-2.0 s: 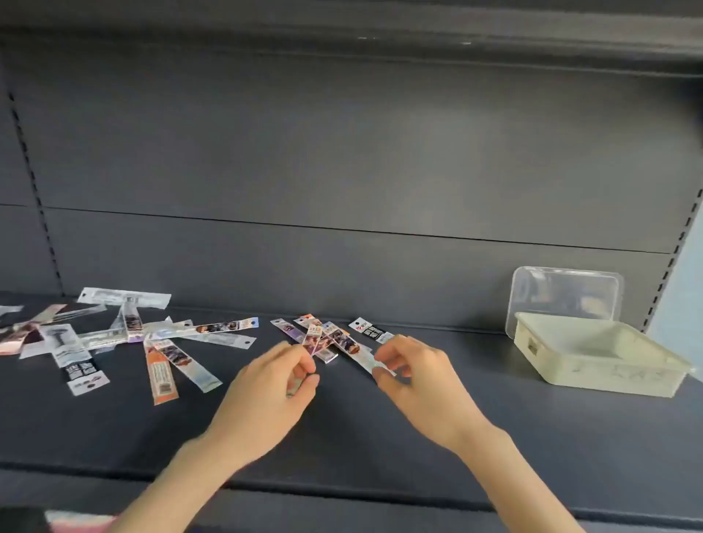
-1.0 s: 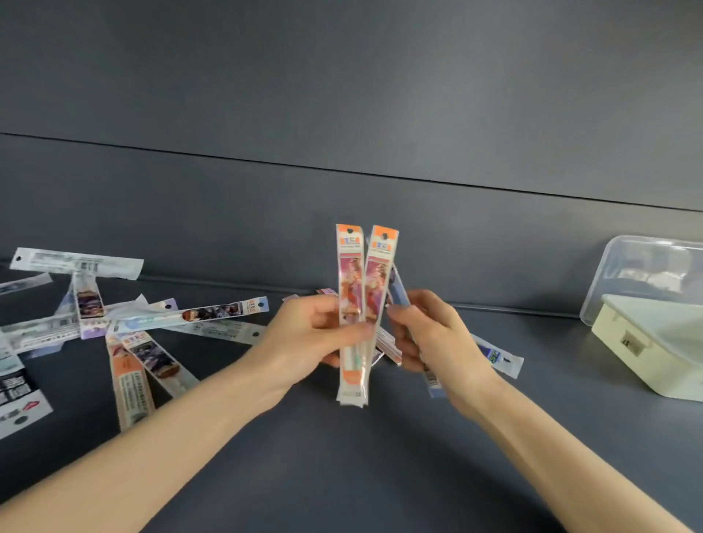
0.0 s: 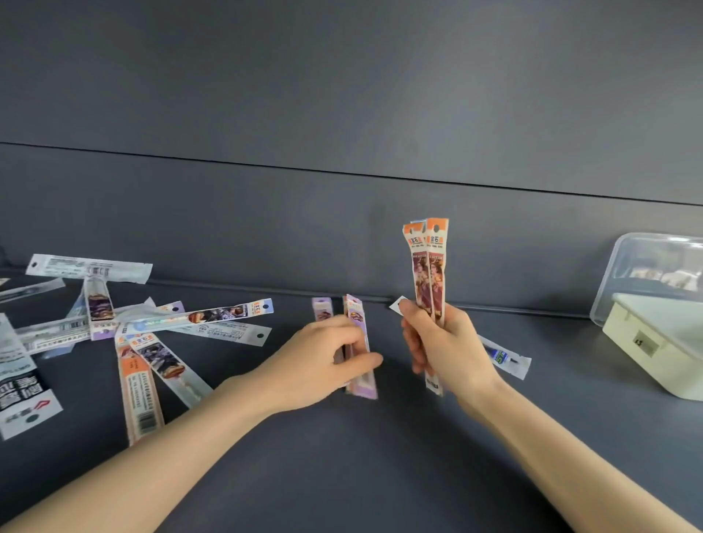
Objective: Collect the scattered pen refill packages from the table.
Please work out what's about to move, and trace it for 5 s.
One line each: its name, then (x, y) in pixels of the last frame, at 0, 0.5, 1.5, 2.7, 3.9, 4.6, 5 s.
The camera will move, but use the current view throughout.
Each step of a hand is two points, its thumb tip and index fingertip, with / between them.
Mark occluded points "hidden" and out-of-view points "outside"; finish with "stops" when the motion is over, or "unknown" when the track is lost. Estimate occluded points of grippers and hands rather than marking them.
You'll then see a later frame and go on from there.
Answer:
bundle of pen refill packages: (429, 299) (422, 309) (628, 302) (635, 308) (421, 322) (233, 292) (228, 285)
purple refill packages: (351, 346) (335, 354) (629, 339) hidden hidden hidden hidden
white refill package with black label: (483, 347) (483, 347) (483, 347) (584, 330) (409, 322) (217, 292) (212, 283)
blue illustrated refill package: (198, 316) (198, 316) (198, 316) (198, 316) (198, 316) (186, 317) (203, 289)
left hand: (380, 356)/(363, 367) (353, 365)/(327, 318) (580, 367)/(551, 347) (570, 373)/(560, 355) (457, 286)/(456, 243) (167, 324)/(175, 308) (191, 320)/(189, 303)
right hand: (401, 301)/(406, 331) (392, 325)/(395, 338) (553, 295)/(559, 306) (561, 305)/(561, 317) (361, 357)/(381, 381) (216, 287)/(221, 322) (189, 293)/(198, 301)

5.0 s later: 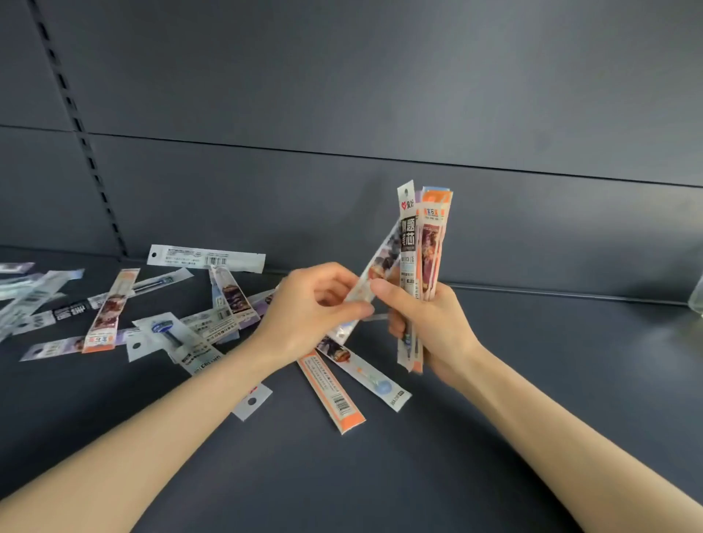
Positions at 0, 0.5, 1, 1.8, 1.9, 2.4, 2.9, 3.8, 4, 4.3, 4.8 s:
bundle of pen refill packages: (421, 277) (436, 276) (466, 271) (426, 272) (415, 281) (422, 286) (466, 310) (461, 314) (433, 302) (336, 264) (300, 262)
white refill package with black label: (408, 275) (434, 273) (469, 272) hidden hidden hidden hidden hidden hidden hidden hidden
blue illustrated refill package: (371, 280) (399, 281) (450, 245) hidden hidden hidden hidden hidden hidden hidden hidden
white refill package with black label: (373, 318) (347, 331) (371, 254) (412, 269) (399, 277) (408, 274) hidden hidden hidden hidden hidden
blue illustrated refill package: (360, 370) (360, 370) (360, 370) (360, 370) (360, 370) (360, 370) (360, 370) (357, 342) (344, 305) (290, 295) (280, 268)
orange refill package: (328, 388) (328, 388) (328, 388) (328, 388) (328, 388) (328, 388) (328, 365) (362, 363) (362, 315) hidden hidden
left hand: (373, 309)/(368, 293) (352, 338)/(356, 331) (324, 283)/(330, 281) (388, 295)/(384, 275) (412, 291)/(398, 251) (453, 268)/(441, 255) (385, 372)/(342, 333) (358, 372)/(351, 363) (355, 348)/(348, 327) (288, 341)/(260, 305) (237, 325)/(257, 298)
right hand: (371, 284)/(374, 291) (401, 277)/(393, 272) (426, 269)/(427, 272) (378, 302)/(382, 276) (373, 314)/(373, 276) (380, 316)/(379, 318) (414, 333)/(447, 340) (419, 337)/(423, 348) (382, 316)/(377, 318) (276, 287)/(269, 287) (264, 290)/(261, 278)

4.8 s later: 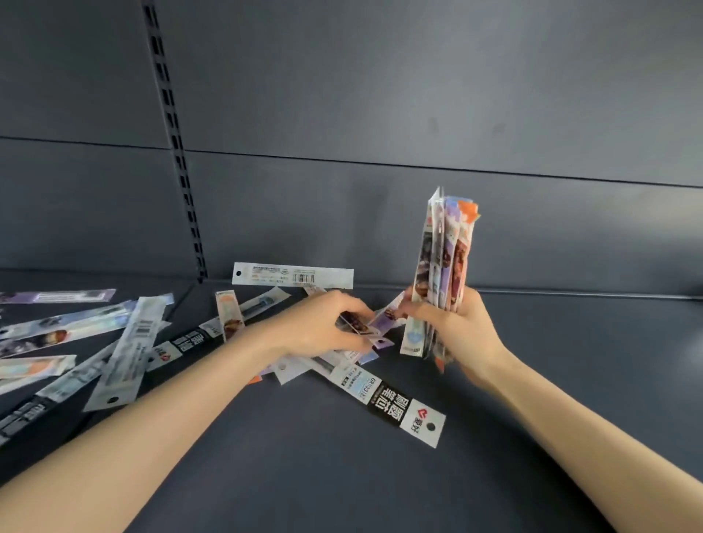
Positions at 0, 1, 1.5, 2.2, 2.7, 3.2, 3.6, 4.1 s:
bundle of pen refill packages: (444, 279) (445, 235) (433, 255) (423, 289) (425, 286) (465, 287) (449, 294) (430, 275)
purple refill package: (351, 322) (358, 274) (369, 278) (398, 293) (405, 284) (442, 291) hidden hidden
purple refill package: (382, 319) (379, 265) (403, 258) hidden hidden hidden hidden hidden
white refill package with black label: (371, 391) (371, 391) (371, 391) (371, 391) (371, 391) (344, 357) (322, 340) (353, 300)
white refill package with black label: (313, 360) (313, 360) (313, 360) (313, 360) (313, 360) (313, 360) (333, 335) (363, 285)
left hand: (376, 345)/(381, 317) (374, 261)/(371, 245) (376, 264)/(367, 259) (419, 274)/(427, 257) (417, 279)/(417, 258) (353, 362)/(346, 349) (343, 342)/(344, 312) (368, 267)/(360, 257)
right hand: (402, 308)/(401, 296) (388, 246)/(392, 248) (381, 278)/(376, 270) (384, 330)/(377, 310) (382, 314)/(388, 312) (419, 300)/(430, 313) (405, 302)/(422, 327) (371, 295)/(388, 303)

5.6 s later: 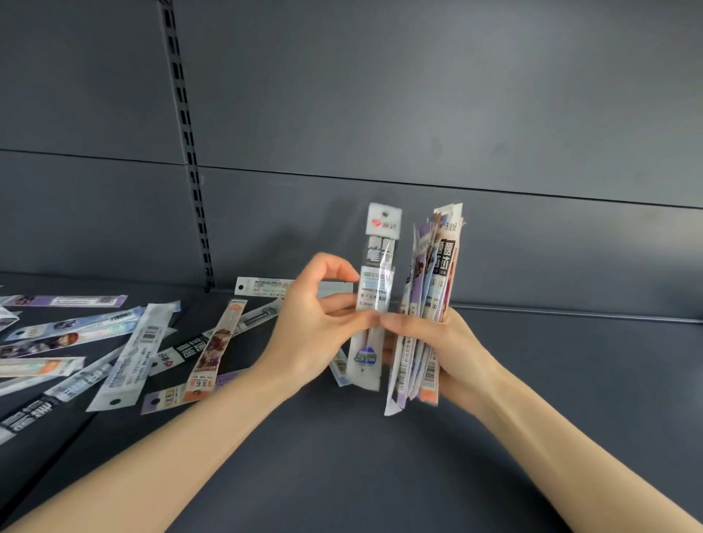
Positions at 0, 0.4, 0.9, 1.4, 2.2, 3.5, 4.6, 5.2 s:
bundle of pen refill packages: (428, 306) (409, 310) (400, 311) (352, 259) (327, 236) (413, 358) (408, 310) (429, 301)
white refill package with black label: (375, 297) (390, 305) (366, 317) (323, 249) hidden hidden hidden hidden
white barcode refill package: (286, 288) (286, 288) (286, 288) (274, 282) (238, 229) (398, 335) hidden hidden
light blue refill package: (338, 365) (338, 365) (338, 365) (338, 365) (338, 365) (338, 365) (326, 337) (365, 348)
left hand: (377, 314)/(361, 280) (390, 289)/(393, 270) (405, 298)/(407, 275) (278, 274)/(284, 269) (238, 211)/(241, 210) (482, 346)/(452, 283) (356, 341)/(306, 332) (382, 357)/(373, 352)
right hand: (377, 323)/(365, 300) (366, 344)/(369, 318) (366, 342)/(350, 324) (316, 283)/(316, 278) (284, 244)/(298, 257) (364, 432)/(357, 396) (375, 342)/(396, 351) (378, 318)/(389, 321)

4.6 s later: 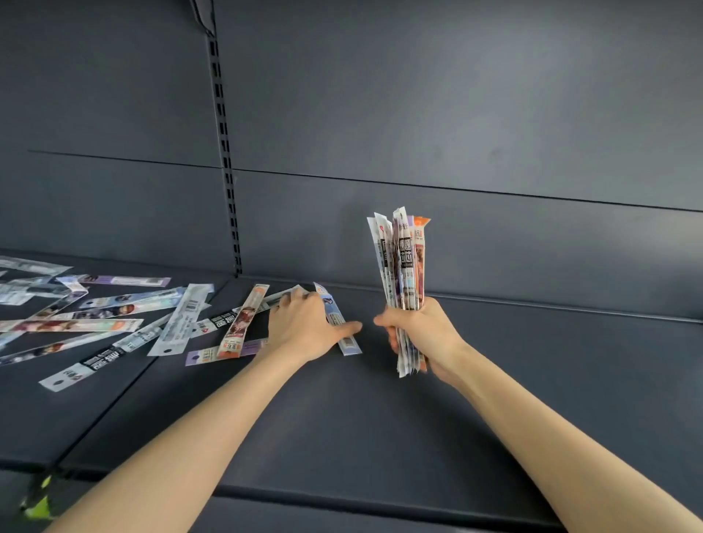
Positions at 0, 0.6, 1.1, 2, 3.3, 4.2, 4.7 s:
bundle of pen refill packages: (403, 291) (421, 284) (406, 296) (302, 245) (258, 257) (252, 276) (293, 266)
light blue refill package: (336, 319) (367, 324) (383, 326) hidden hidden hidden hidden
purple refill package: (233, 351) (233, 351) (285, 341) (234, 270) (197, 279) hidden hidden
orange illustrated refill package: (243, 321) (243, 321) (243, 321) (243, 321) (217, 253) (237, 255) (277, 258)
left hand: (361, 320)/(319, 312) (379, 329)/(372, 325) (309, 341)/(316, 326) (234, 285)/(234, 298) (222, 245)/(230, 244) (268, 262)/(274, 249) (238, 315)/(233, 301)
right hand: (375, 318)/(391, 324) (377, 297)/(387, 300) (363, 311)/(365, 311) (264, 265)/(268, 257) (223, 288)/(220, 267) (223, 315)/(223, 293) (260, 279)/(262, 295)

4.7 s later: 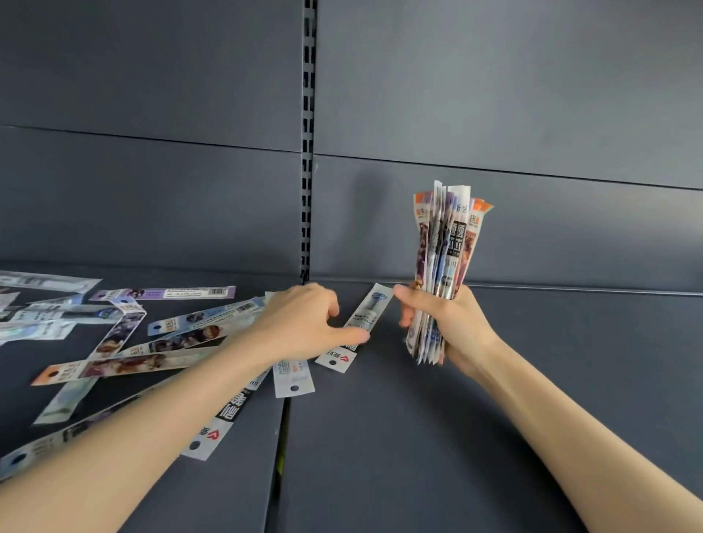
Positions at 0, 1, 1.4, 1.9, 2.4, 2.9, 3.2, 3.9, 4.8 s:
bundle of pen refill packages: (443, 273) (386, 278) (381, 287) (364, 269) (369, 275) (390, 259) (390, 255) (411, 256) (378, 273)
white refill package with black label: (357, 326) (348, 271) (359, 283) hidden hidden hidden hidden hidden hidden
white barcode refill package: (290, 363) (290, 363) (290, 363) (290, 363) (280, 335) (296, 320) (287, 344) (314, 284) (324, 287)
white refill package with black label: (236, 401) (236, 401) (236, 401) (236, 401) (255, 395) (245, 378) (244, 364) (299, 288) (305, 279)
left hand: (368, 332)/(339, 313) (400, 257)/(404, 234) (414, 284)/(410, 247) (310, 318)/(274, 306) (297, 346)/(282, 328) (305, 334)/(305, 324) (294, 357)/(322, 321) (283, 284)/(243, 247) (331, 262)/(334, 236)
right hand: (392, 289)/(407, 309) (343, 328)/(346, 308) (331, 335)/(325, 295) (320, 293)/(344, 309) (323, 302)/(332, 312) (334, 289)/(336, 276) (340, 294)/(342, 287) (363, 282)/(376, 279) (323, 317)/(317, 273)

